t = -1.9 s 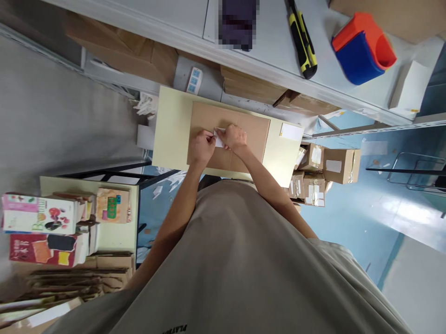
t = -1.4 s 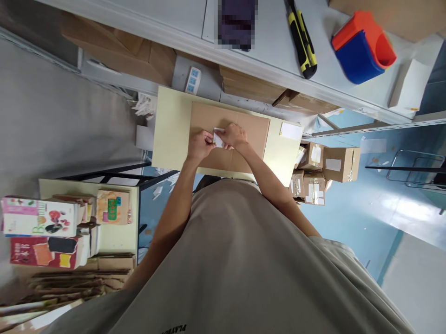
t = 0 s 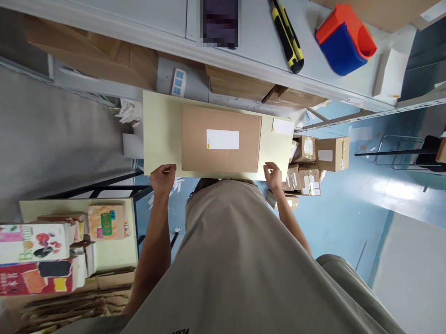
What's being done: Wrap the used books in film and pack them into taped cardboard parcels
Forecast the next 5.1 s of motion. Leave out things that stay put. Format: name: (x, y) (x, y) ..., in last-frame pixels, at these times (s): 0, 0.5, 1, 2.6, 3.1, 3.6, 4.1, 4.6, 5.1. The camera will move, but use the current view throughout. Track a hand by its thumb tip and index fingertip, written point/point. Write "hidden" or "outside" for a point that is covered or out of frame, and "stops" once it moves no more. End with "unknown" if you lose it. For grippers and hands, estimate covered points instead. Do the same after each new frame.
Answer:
taped cardboard parcel with white labels: (222, 140) (221, 141) (224, 147) (236, 165) (277, 182) (263, 201) (283, 242) (295, 247) (297, 233)
right hand: (264, 164)/(263, 164) (249, 171)/(250, 167) (268, 151)/(264, 158) (285, 174)/(276, 171) (308, 182)/(297, 177) (301, 193)/(294, 185) (317, 245)/(305, 234) (319, 248)/(312, 245) (310, 233)/(309, 234)

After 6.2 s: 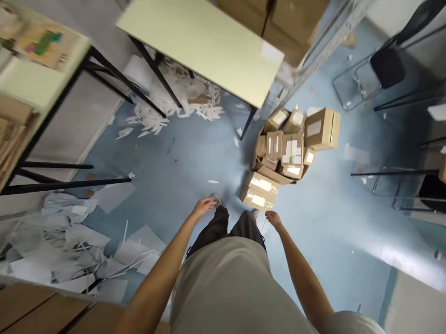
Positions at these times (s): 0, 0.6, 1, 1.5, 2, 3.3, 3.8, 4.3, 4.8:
small orange book with green title panel: (43, 43) (43, 43) (43, 43) (43, 43) (49, 51) (80, 70) (91, 78) (98, 61) (150, 10)
left hand: (218, 199)/(216, 200) (99, 133)/(116, 138) outside/(46, 95) outside outside outside (16, 44)/(31, 59) (31, 24)/(54, 47) outside

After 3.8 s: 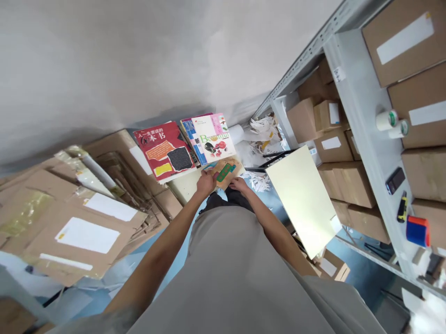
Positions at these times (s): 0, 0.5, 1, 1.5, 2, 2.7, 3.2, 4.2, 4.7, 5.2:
small orange book with green title panel: (225, 173) (243, 177) (305, 191) (319, 195) (316, 196) (333, 194) (337, 196) (340, 196) (346, 203) (354, 210)
left hand: (219, 173)/(214, 172) (240, 182)/(236, 184) (318, 194)/(308, 192) (340, 200)/(326, 194) (332, 202)/(333, 200) (349, 203)/(333, 199) (340, 214)/(339, 210) (352, 207)/(343, 199) (352, 204)/(343, 187) (356, 207)/(350, 202)

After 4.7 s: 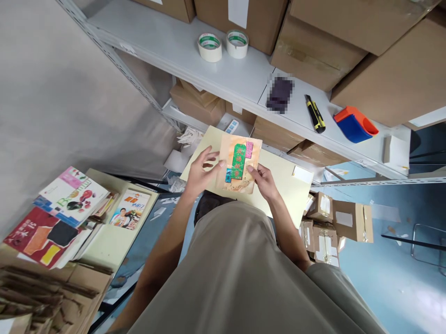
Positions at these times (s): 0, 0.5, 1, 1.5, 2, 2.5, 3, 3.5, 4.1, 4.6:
small orange book with green title panel: (240, 163) (237, 168) (239, 167) (237, 167) (231, 165) (230, 162) (240, 163) (217, 152) stops
left hand: (227, 164)/(220, 150) (222, 166)/(220, 164) (220, 165)/(210, 166) (220, 172)/(220, 160) (214, 159)/(208, 174) (224, 167)/(224, 159) (234, 178)/(243, 173) (206, 159)/(211, 153) (182, 160)/(184, 158) (184, 171)/(186, 171)
right hand: (248, 166)/(242, 167) (249, 169)/(244, 163) (250, 169)/(248, 152) (251, 173)/(250, 164) (246, 167)/(250, 178) (240, 169)/(240, 167) (232, 171)/(233, 171) (221, 157)/(225, 159) (194, 147)/(196, 150) (193, 166)/(196, 167)

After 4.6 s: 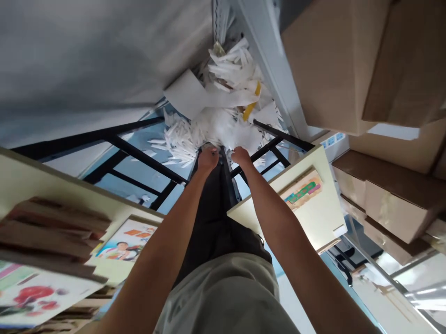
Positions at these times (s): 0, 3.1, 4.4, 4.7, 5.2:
translucent wrapping film sheet: (222, 135) hidden (302, 232) (290, 219) (285, 216)

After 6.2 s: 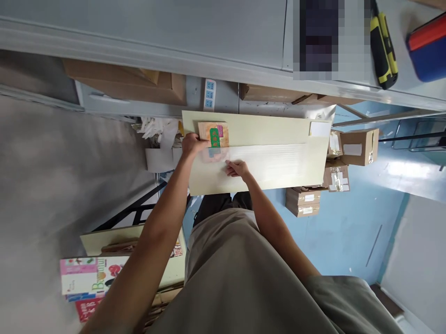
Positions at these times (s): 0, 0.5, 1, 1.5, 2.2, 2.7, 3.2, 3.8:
small orange book with green title panel: (214, 140) (241, 126) (285, 165) (279, 160) (276, 159) (277, 154) (276, 158) (276, 157)
translucent wrapping film sheet: (249, 167) (253, 164) (243, 165) (243, 165) (241, 162) (228, 161) (227, 161) (230, 158)
left hand: (207, 141)/(202, 140) (234, 130)/(230, 129) (282, 160)/(272, 162) (268, 158)/(266, 158) (266, 157)/(264, 156) (273, 159)/(272, 160) (272, 160)/(271, 160) (287, 169)/(284, 159)
right hand: (225, 159)/(228, 168) (230, 160)/(230, 166) (296, 166)/(288, 166) (292, 161)/(288, 162) (292, 167)/(290, 169) (275, 163)/(274, 166) (280, 149)/(281, 150) (283, 148)/(284, 149)

